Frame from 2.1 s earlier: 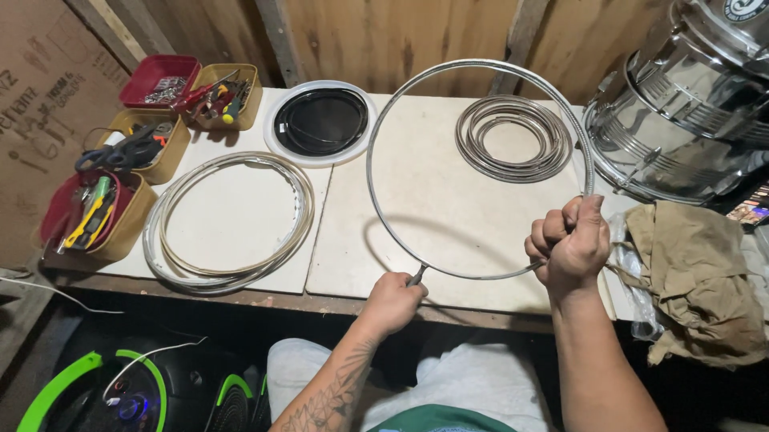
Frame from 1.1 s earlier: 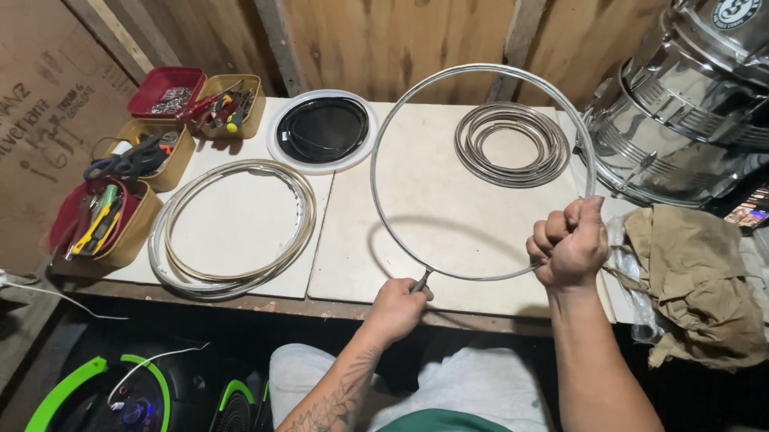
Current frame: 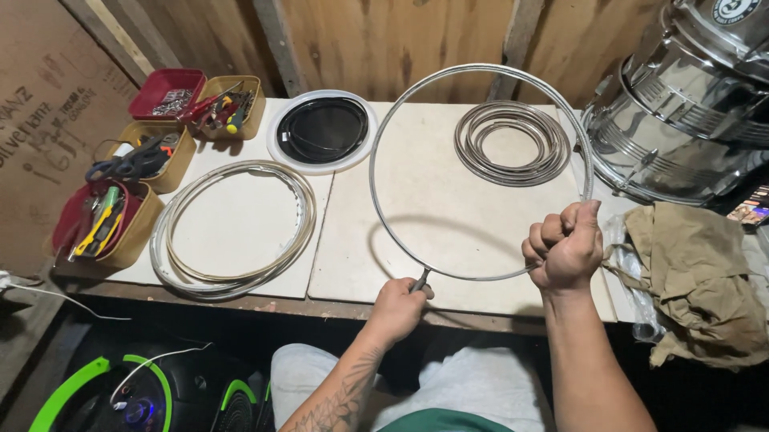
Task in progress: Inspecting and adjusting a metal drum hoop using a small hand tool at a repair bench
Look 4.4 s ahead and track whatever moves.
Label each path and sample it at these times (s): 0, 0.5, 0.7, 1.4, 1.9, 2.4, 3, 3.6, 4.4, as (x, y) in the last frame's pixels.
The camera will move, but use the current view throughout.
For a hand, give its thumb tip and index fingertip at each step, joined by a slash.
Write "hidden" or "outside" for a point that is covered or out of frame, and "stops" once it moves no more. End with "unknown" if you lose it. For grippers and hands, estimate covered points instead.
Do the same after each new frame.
small metal pliers: (419, 283) (422, 282) (419, 284) (424, 282) (423, 282) (426, 280) (424, 283) (427, 282) (406, 276)
left hand: (424, 296)/(429, 299) (427, 298)/(427, 303) (421, 299)/(425, 303) (435, 298)/(432, 305) (425, 298)/(429, 301) (434, 296)/(431, 303) (428, 302)/(434, 302) (440, 300)/(438, 307) (405, 293)/(411, 295)
right hand: (599, 199)/(574, 225) (594, 204)/(568, 230) (596, 198)/(574, 219) (583, 204)/(555, 230) (586, 199)/(563, 222) (583, 202)/(558, 229) (581, 204)/(556, 225) (574, 206)/(550, 231) (591, 194)/(562, 220)

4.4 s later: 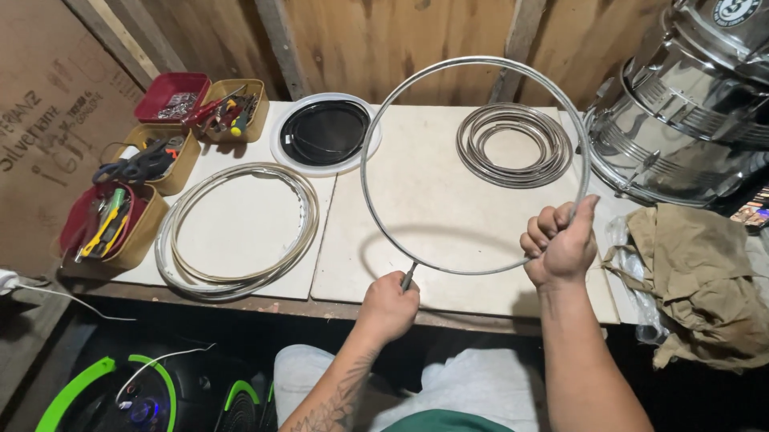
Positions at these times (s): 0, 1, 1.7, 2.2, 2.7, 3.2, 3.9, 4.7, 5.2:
large silver metal drum hoop: (476, 166) (473, 168) (463, 166) (465, 166) (464, 168) (463, 167) (458, 168) (470, 161) (463, 163)
small metal pliers: (408, 277) (410, 283) (412, 281) (412, 280) (417, 281) (416, 281) (420, 282) (426, 280) (427, 279)
left hand: (408, 294)/(414, 297) (410, 300)/(419, 299) (415, 298)/(422, 299) (414, 293)/(417, 300) (420, 302)/(430, 298) (419, 295)/(423, 300) (424, 296)/(430, 296) (429, 301)/(438, 296) (431, 295)/(438, 296)
right hand: (594, 195)/(564, 222) (590, 196)/(562, 225) (584, 197)/(552, 230) (586, 201)/(555, 232) (581, 201)/(551, 234) (581, 205)/(549, 236) (573, 204)/(544, 236) (584, 204)/(554, 237) (579, 210)/(547, 243)

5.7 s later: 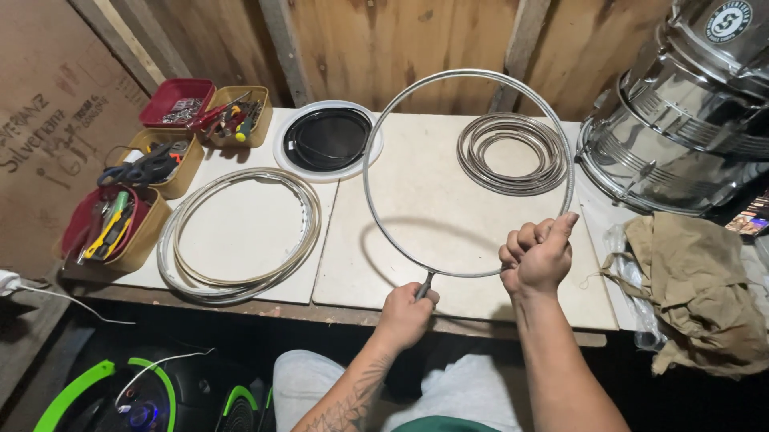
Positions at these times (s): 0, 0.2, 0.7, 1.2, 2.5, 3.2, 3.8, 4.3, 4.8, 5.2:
right hand: (575, 211)/(547, 241) (575, 211)/(546, 242) (571, 216)/(541, 247) (572, 212)/(540, 237) (592, 204)/(563, 240) (581, 210)/(550, 247) (585, 208)/(557, 241) (582, 213)/(551, 248) (573, 206)/(547, 239) (569, 211)/(541, 245)

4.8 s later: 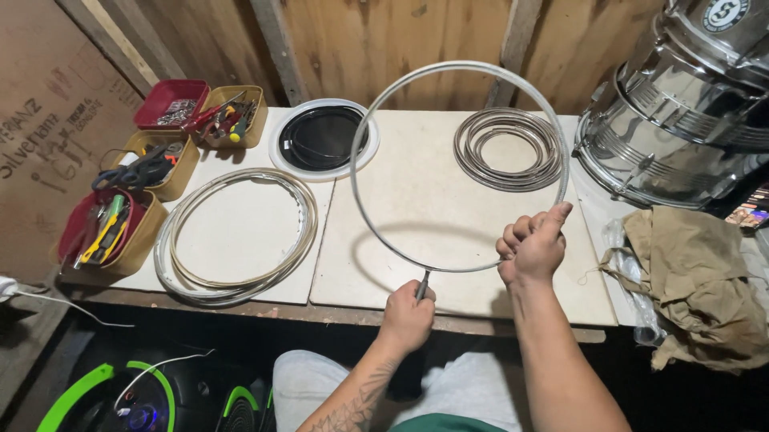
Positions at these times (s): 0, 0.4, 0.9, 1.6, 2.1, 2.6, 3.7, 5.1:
small metal pliers: (422, 287) (426, 283) (424, 285) (430, 285) (425, 289) (403, 280) (408, 285) (413, 286)
left hand: (426, 303)/(434, 302) (435, 307)/(440, 300) (431, 301)/(436, 305) (437, 302)/(444, 304) (429, 306)/(436, 304) (405, 300)/(417, 293) (414, 302)/(423, 296) (415, 305)/(427, 299)
right hand: (568, 202)/(543, 236) (564, 208)/(536, 242) (564, 211)/(536, 245) (563, 214)/(534, 251) (556, 215)/(526, 243) (583, 199)/(550, 235) (579, 199)/(549, 236) (576, 199)/(549, 237)

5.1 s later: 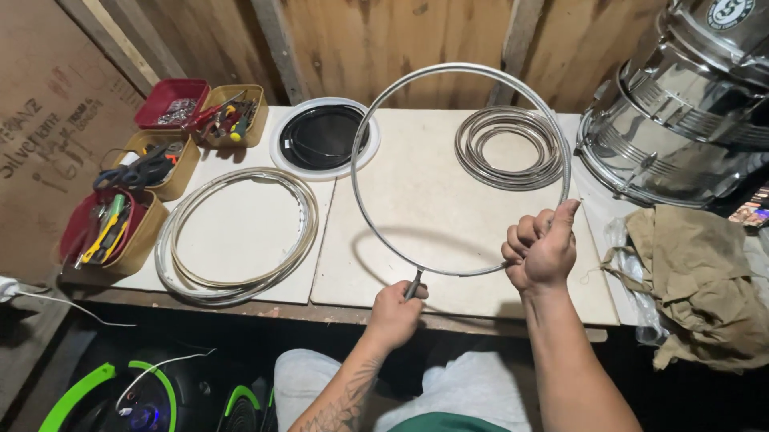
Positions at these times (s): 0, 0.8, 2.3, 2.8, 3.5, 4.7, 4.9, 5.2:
small metal pliers: (413, 286) (418, 285) (423, 291) (428, 289) (427, 294) (429, 296) stops
left hand: (415, 305)/(428, 299) (423, 303)/(431, 301) (423, 309)/(432, 302) (433, 305)/(437, 306) (429, 312)/(435, 310) (433, 311)/(434, 314) (433, 313)/(436, 314) (434, 316)/(442, 309)
right hand: (577, 198)/(550, 237) (573, 208)/(544, 245) (576, 209)/(542, 241) (566, 211)/(538, 248) (566, 207)/(534, 236) (563, 209)/(532, 239) stops

